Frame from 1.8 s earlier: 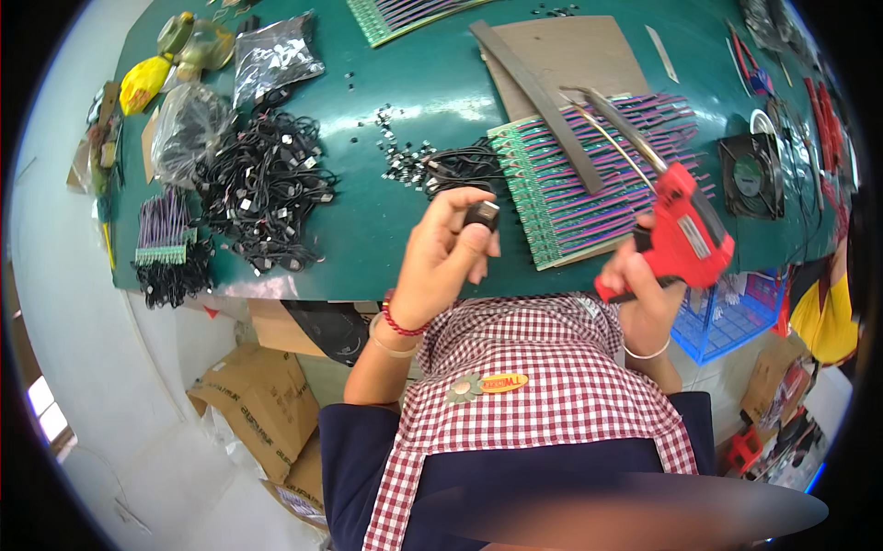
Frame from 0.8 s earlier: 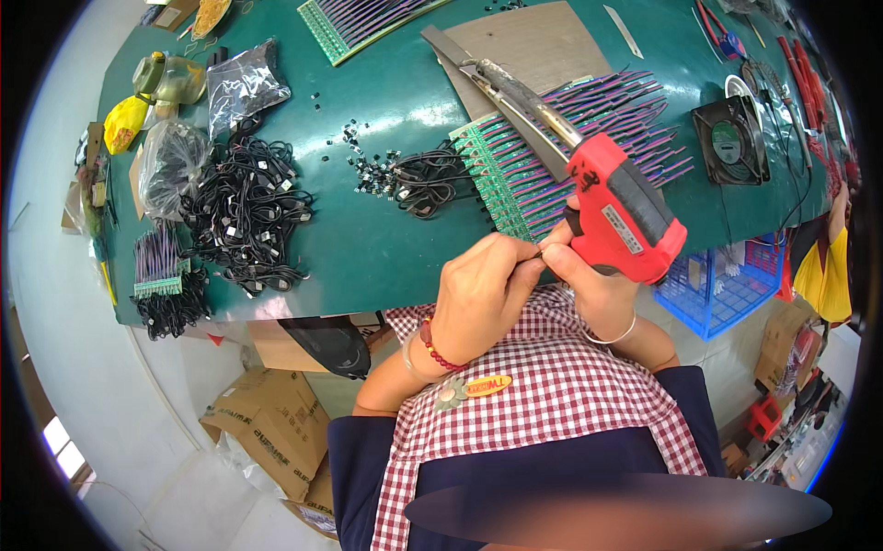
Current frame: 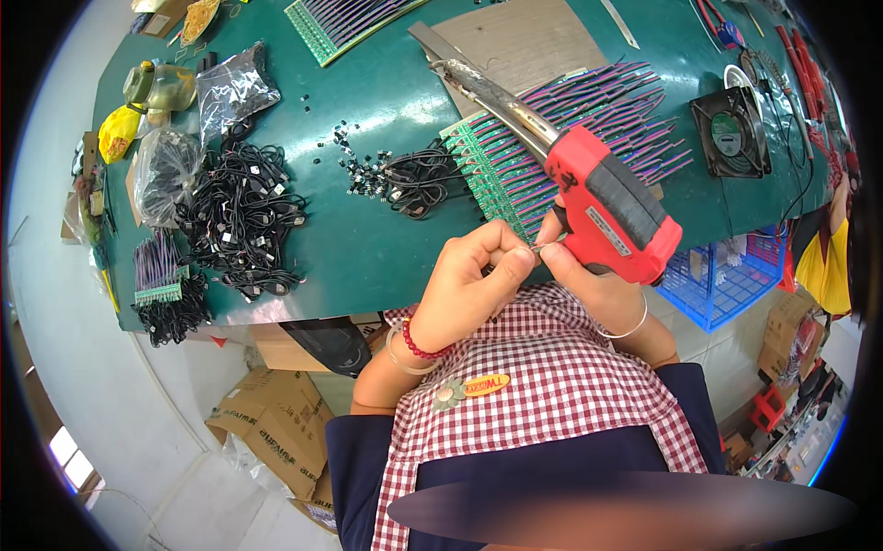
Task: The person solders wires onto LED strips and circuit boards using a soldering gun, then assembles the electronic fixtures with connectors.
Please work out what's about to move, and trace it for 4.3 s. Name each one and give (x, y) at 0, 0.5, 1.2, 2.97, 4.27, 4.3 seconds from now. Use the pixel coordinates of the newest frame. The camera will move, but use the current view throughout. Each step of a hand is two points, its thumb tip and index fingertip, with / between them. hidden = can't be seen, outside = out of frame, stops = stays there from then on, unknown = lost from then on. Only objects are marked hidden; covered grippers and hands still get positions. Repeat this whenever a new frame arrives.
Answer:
red soldering gun: (596, 190) (589, 193) (600, 183) (610, 245) (610, 253) (610, 253)
coiled black USB cable: (490, 267) (493, 264) hidden hidden (456, 167) (456, 167)
left hand: (525, 250)/(523, 265) (530, 253)/(524, 254) (487, 214)/(483, 207) unknown
right hand: (544, 257)/(551, 196) (543, 247)/(548, 220) (556, 234)/(558, 220) (589, 287)/(591, 272) stops

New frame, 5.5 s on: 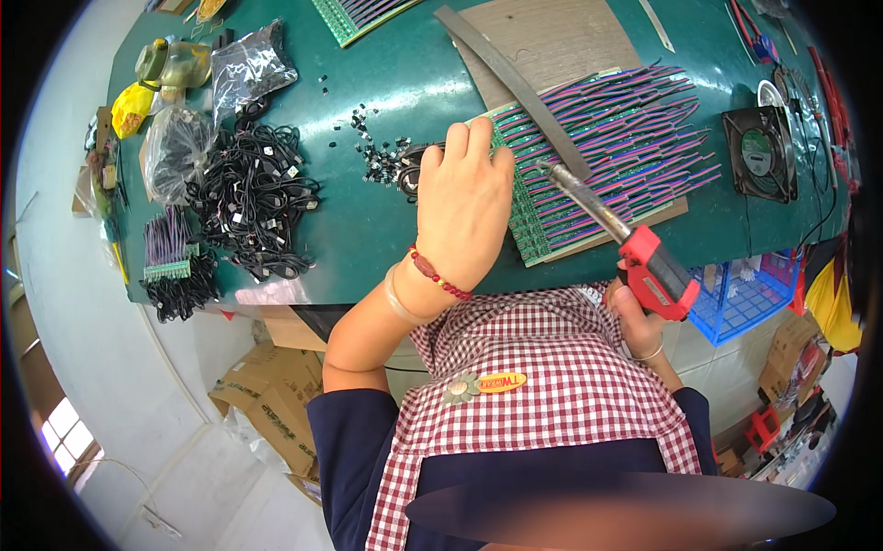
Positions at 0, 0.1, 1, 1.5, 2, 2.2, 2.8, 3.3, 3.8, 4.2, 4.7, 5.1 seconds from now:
red soldering gun: (644, 258) (656, 248) (695, 222) (698, 216) (704, 220) (706, 216) (611, 210) (597, 203) (605, 208) (683, 184) (631, 189) (612, 196)
coiled black USB cable: hidden hidden hidden hidden (378, 265) (367, 268) (447, 246) (470, 263) (534, 273) (491, 271) (516, 276) (503, 266)
left hand: (491, 178)/(493, 169) (489, 178)/(491, 169) (251, 134)/(241, 126) (453, 268)/(452, 229) (396, 288)/(379, 267) (354, 275)/(352, 260) (466, 267)/(445, 225) (500, 279)/(478, 249) (544, 270)/(536, 259) (517, 256)/(510, 253) (535, 261)/(535, 257) (533, 248)/(529, 247)
right hand: (617, 289)/(622, 260) (624, 282)/(628, 251) (666, 259)/(662, 227) (670, 252)/(663, 218) (675, 253)/(669, 218) (673, 253)/(665, 215) (552, 273)/(573, 209) (552, 254)/(557, 232) (560, 263)/(557, 258) (616, 223)/(636, 183) (573, 242)/(587, 203) (559, 252)/(561, 239)

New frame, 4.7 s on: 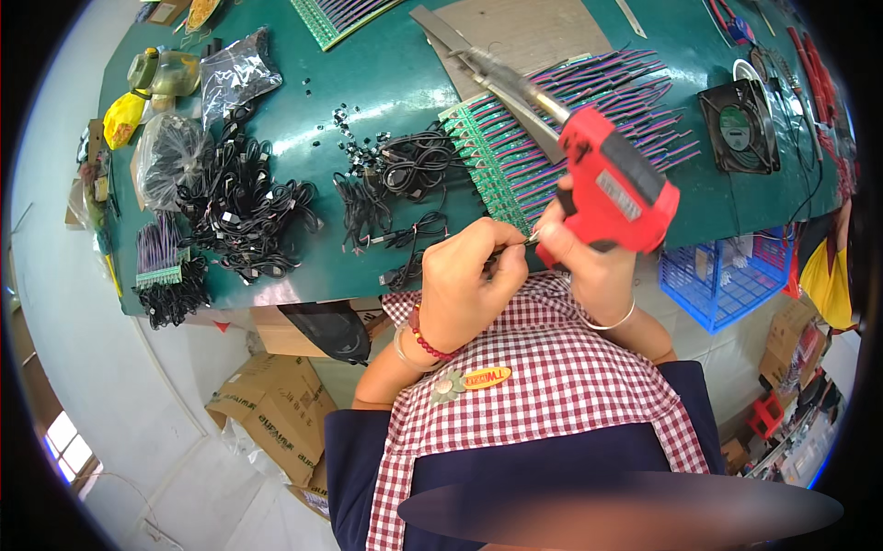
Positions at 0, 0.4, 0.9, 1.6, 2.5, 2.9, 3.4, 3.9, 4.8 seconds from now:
red soldering gun: (604, 165) (585, 173) (631, 160) (621, 236) (618, 246) (609, 245) (622, 250) (612, 256) (599, 268)
coiled black USB cable: (494, 259) (481, 251) (452, 185) (463, 155) hidden hidden hidden hidden hidden
left hand: (513, 244)/(512, 239) (511, 232)/(507, 231) (484, 198)/(481, 192) (471, 176)/(468, 177) stops
right hand: (550, 222)/(562, 184) (536, 232)/(537, 219) (582, 207)/(591, 172) (600, 274)/(601, 249) (594, 288)/(598, 265) (589, 287)/(594, 262) (598, 286)/(601, 259) (588, 297)/(592, 271) (582, 297)/(586, 276)

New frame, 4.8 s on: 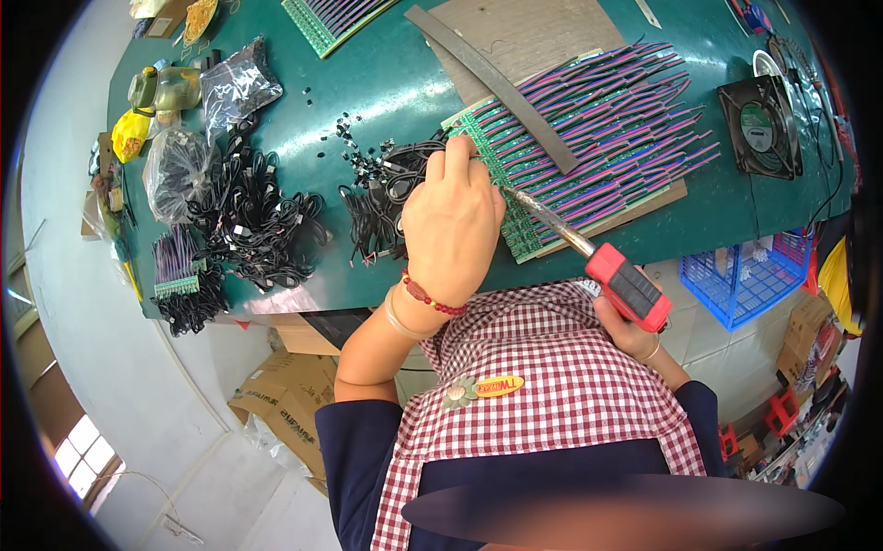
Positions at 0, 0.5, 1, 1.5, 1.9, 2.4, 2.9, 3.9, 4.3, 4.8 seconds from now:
red soldering gun: (614, 274) (619, 273) (617, 273) (619, 269) (614, 265) (618, 267) (617, 268) (620, 267) (619, 263) (678, 262)
right hand: (597, 304)/(601, 283) (598, 306)/(601, 282) (597, 306)/(600, 283) (596, 305)/(598, 288) (593, 304)/(595, 285) (597, 303)/(598, 282) (593, 304)/(594, 284) (598, 302)/(597, 292) (596, 303)/(597, 279) (643, 291)/(649, 258)

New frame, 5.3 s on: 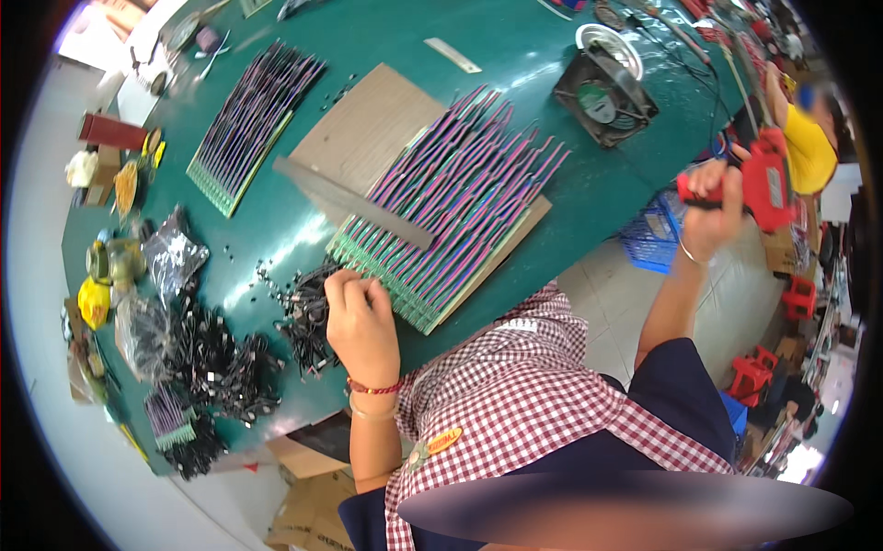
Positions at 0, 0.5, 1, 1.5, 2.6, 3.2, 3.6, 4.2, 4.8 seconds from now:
red soldering gun: (766, 168) (719, 161) (609, 202) (595, 204) (592, 200) (583, 218) (548, 259) (531, 271) (527, 291)
left hand: (371, 283)/(368, 287) (379, 271)/(376, 277) (377, 272)/(374, 276) (379, 275)/(376, 274) (378, 267)/(374, 268) (383, 277)/(377, 271) stops
right hand: (730, 165)/(725, 140) (690, 193)/(679, 158) (592, 248)/(576, 219) (578, 252)/(561, 223) (574, 246)/(558, 219) (567, 266)/(551, 238) (542, 303)/(529, 280) (529, 315)/(519, 294) (523, 332)/(520, 317)

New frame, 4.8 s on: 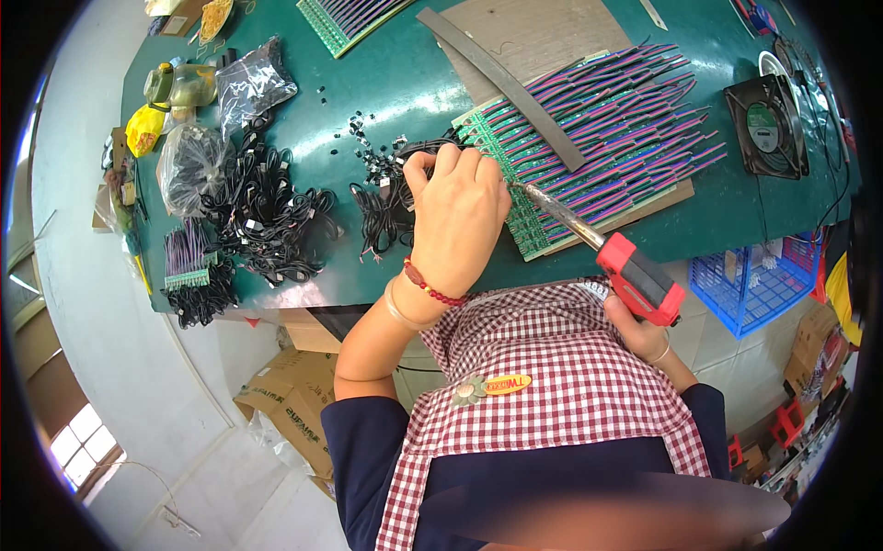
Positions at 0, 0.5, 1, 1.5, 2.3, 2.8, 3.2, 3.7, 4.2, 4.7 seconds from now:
red soldering gun: (625, 264) (630, 276) (616, 274) (624, 279) (653, 277) (670, 284) (711, 285) (823, 137) (823, 109) hidden
right hand: (603, 303)/(607, 287) (607, 307)/(610, 288) (601, 302)/(605, 278) (606, 306)/(610, 280) (624, 299)/(632, 274) (648, 288)/(658, 270) (699, 280)/(716, 266) (817, 150)/(825, 146) (815, 127)/(819, 123) (842, 276)/(842, 221)

